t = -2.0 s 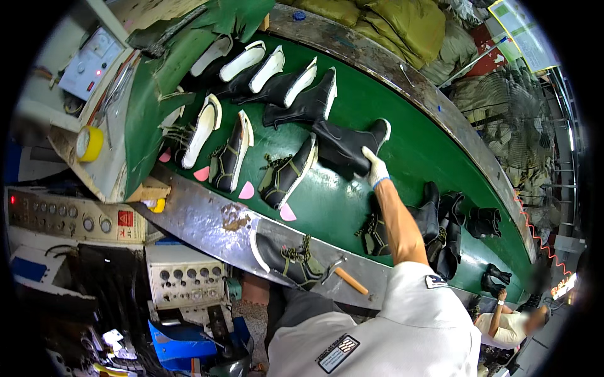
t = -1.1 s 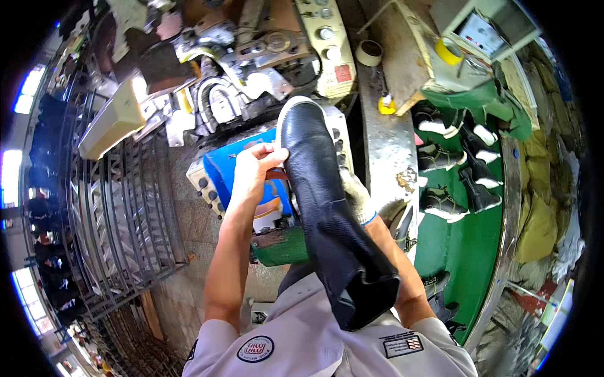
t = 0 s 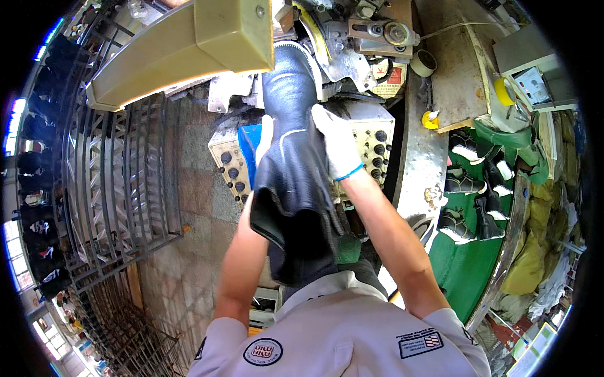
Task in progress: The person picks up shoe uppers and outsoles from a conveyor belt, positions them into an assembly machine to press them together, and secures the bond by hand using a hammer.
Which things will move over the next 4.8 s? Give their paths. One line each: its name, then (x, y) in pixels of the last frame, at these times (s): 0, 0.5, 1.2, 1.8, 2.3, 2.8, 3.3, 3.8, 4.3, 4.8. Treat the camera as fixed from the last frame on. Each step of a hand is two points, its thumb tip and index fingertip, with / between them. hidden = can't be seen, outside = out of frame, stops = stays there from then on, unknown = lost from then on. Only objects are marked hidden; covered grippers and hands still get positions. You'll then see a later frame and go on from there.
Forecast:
tall black leather boot: (293, 160) (287, 158) (291, 158) (297, 160) (301, 158) (298, 159) (288, 163) (322, 174) (315, 162) (310, 156)
left hand: (278, 121)/(297, 124) (270, 136)/(289, 140) (266, 132)/(284, 134) (278, 140)/(299, 145) (290, 148)/(307, 154) (270, 122)/(300, 132) (222, 174)/(237, 158) (321, 235)/(286, 189) (324, 221)/(288, 186) (300, 211)/(281, 182)
right hand: (313, 110)/(305, 109) (313, 106)/(322, 86) (315, 103)/(316, 91) (320, 107)/(319, 106) (324, 110)/(318, 120) (319, 109)/(315, 126) (375, 154)/(364, 152) (406, 205)/(399, 194) (406, 218)/(398, 207) (406, 218)/(397, 211)

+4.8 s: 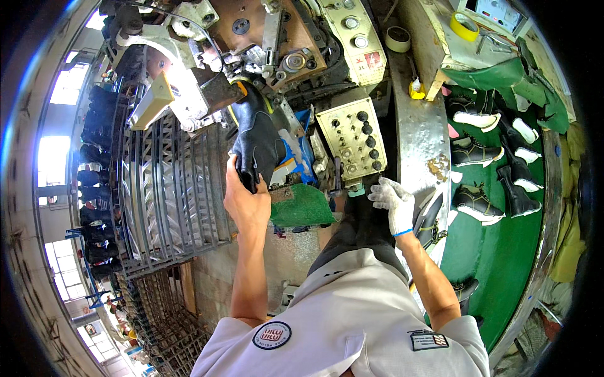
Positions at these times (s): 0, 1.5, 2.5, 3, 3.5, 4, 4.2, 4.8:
tall black leather boot: (255, 137) (274, 138) (461, 202) (471, 233) (467, 251) (467, 256) (470, 256) (475, 257)
left hand: (256, 176)/(233, 155) (269, 162)/(261, 163) (481, 164)/(486, 170) (502, 169)/(503, 193) (504, 212)/(498, 219) (505, 221)/(499, 224) (508, 217)/(504, 225) (501, 237)/(500, 228)
right hand: (386, 184)/(380, 180) (356, 145)/(335, 148) (491, 225)/(505, 202) (500, 243)/(492, 196) (497, 255)/(485, 215) (494, 255)/(483, 220) (495, 255)/(486, 223) (502, 256)/(496, 230)

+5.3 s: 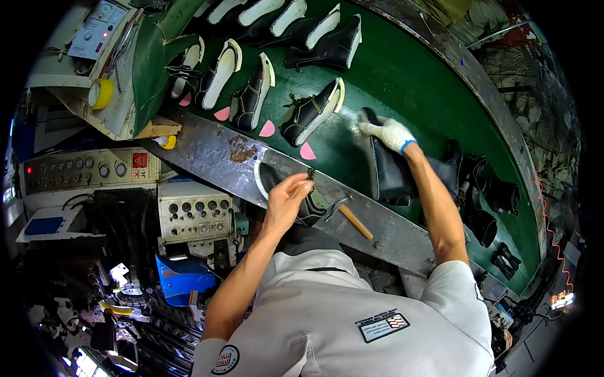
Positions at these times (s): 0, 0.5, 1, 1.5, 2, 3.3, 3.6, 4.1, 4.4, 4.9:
tall black leather boot: (389, 162) (374, 158) stops
black shoe with yellow laces: (311, 113) (311, 113) (311, 113) (321, 112) (312, 115) (193, 184) (181, 195) (147, 226) (135, 258) (141, 286)
pink half-round toe pad: (308, 151) (303, 151) (319, 149) (356, 137) hidden (158, 216) (142, 227) (114, 268) (106, 298) (124, 323)
left hand: (308, 185)/(307, 176) (255, 210)/(258, 206) (277, 179)/(273, 174) (329, 115)/(318, 93) (320, 126)/(305, 106) (212, 207)/(179, 191) (198, 216)/(172, 203) (162, 242)/(150, 231) (129, 290)/(131, 274) (138, 313)/(154, 316)
right hand: (362, 129)/(376, 126) (307, 154)/(314, 152) (318, 156)/(325, 153) (356, 144)/(351, 145) (348, 112)/(341, 113) (183, 191)/(190, 199) (165, 205)/(181, 185) (175, 279)/(146, 254) (170, 280)/(134, 256) (172, 289)/(132, 283)

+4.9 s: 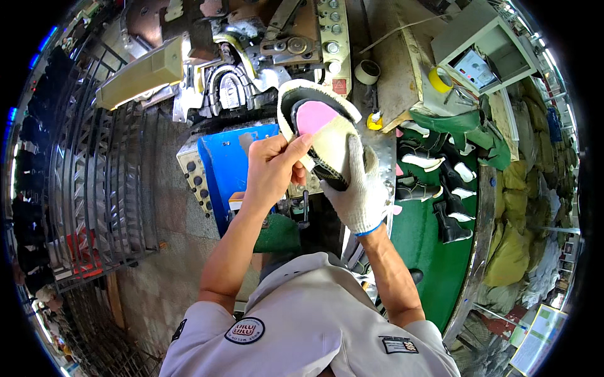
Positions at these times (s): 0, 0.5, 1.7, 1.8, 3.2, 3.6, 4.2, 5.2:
black shoe with yellow laces: (323, 137) (298, 139) (243, 130) (242, 130) (234, 128) stops
pink half-round toe pad: (314, 116) (282, 126) hidden hidden hidden hidden hidden hidden
left hand: (310, 138)/(301, 163) (271, 152)/(268, 171) (212, 124)/(206, 118) (212, 124)/(208, 118) (211, 130)/(236, 131) (215, 129)/(238, 130) (215, 130)/(237, 130) (211, 139)/(214, 135)
right hand: (330, 183)/(355, 136) (323, 181)/(329, 131) (259, 117)/(253, 114) (256, 114)/(250, 112) (253, 116)/(251, 114) (255, 118)/(246, 124) (255, 123)/(248, 128) (275, 139)/(272, 136)

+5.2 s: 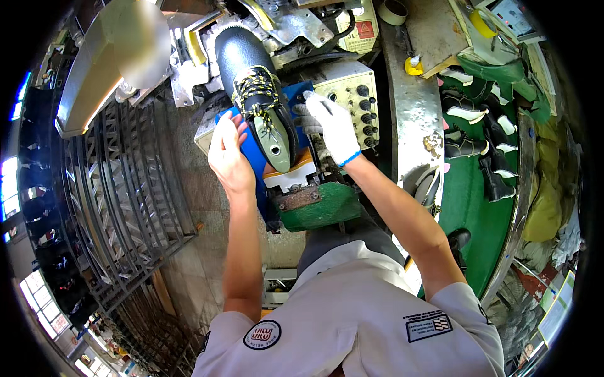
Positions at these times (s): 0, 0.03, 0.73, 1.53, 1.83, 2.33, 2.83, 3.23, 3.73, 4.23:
black shoe with yellow laces: (255, 99) (255, 99) (254, 96) (247, 96) (251, 95) (251, 96) (252, 105) (366, 165) (430, 204) (439, 222)
pink half-round toe pad: hidden hidden hidden hidden hidden hidden hidden (388, 84) (457, 172) (460, 212)
left hand: (229, 120)/(231, 113) (232, 120)/(231, 111) (284, 125)/(245, 108) (279, 118)/(247, 113) (286, 120)/(247, 106) (281, 118)/(257, 105) (268, 125)/(257, 112) (316, 201)/(346, 179) (446, 191)/(440, 170) (478, 206)/(466, 205)
right hand: (311, 102)/(304, 98) (312, 105)/(306, 99) (394, 159)/(386, 148) (412, 163)/(402, 152) (408, 163)/(399, 153) (402, 155)/(393, 144) (396, 148)/(382, 135) (439, 128)/(378, 101) (474, 219)/(457, 159) (460, 246)/(462, 190)

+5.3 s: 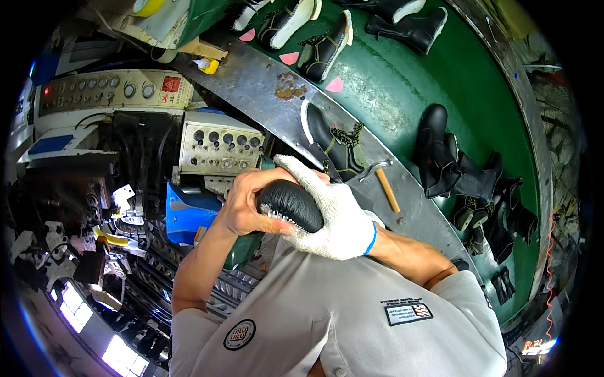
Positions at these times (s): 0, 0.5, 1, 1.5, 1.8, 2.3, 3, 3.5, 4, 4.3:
black shoe with yellow laces: (293, 205) (378, 146) (415, 121) stops
claw hammer with wooden handle: (385, 185) (385, 185) (385, 185) (381, 180) (393, 203) (265, 199) (263, 210) (275, 211) (256, 210) (251, 205)
left hand: (290, 235)/(299, 194) (316, 121)/(316, 118) (192, 221)/(185, 218) (197, 235)/(200, 233) (197, 234)/(200, 231) (195, 238)/(199, 232) (190, 241)/(194, 238) stops
right hand: (291, 233)/(287, 160) (382, 100)/(373, 94) (381, 117)/(392, 114) (392, 183)/(398, 176) (403, 207)/(407, 200) (284, 208)/(289, 205) (270, 213)/(274, 209) (268, 206)/(269, 205) (267, 210)/(272, 207) (263, 204)/(268, 202)

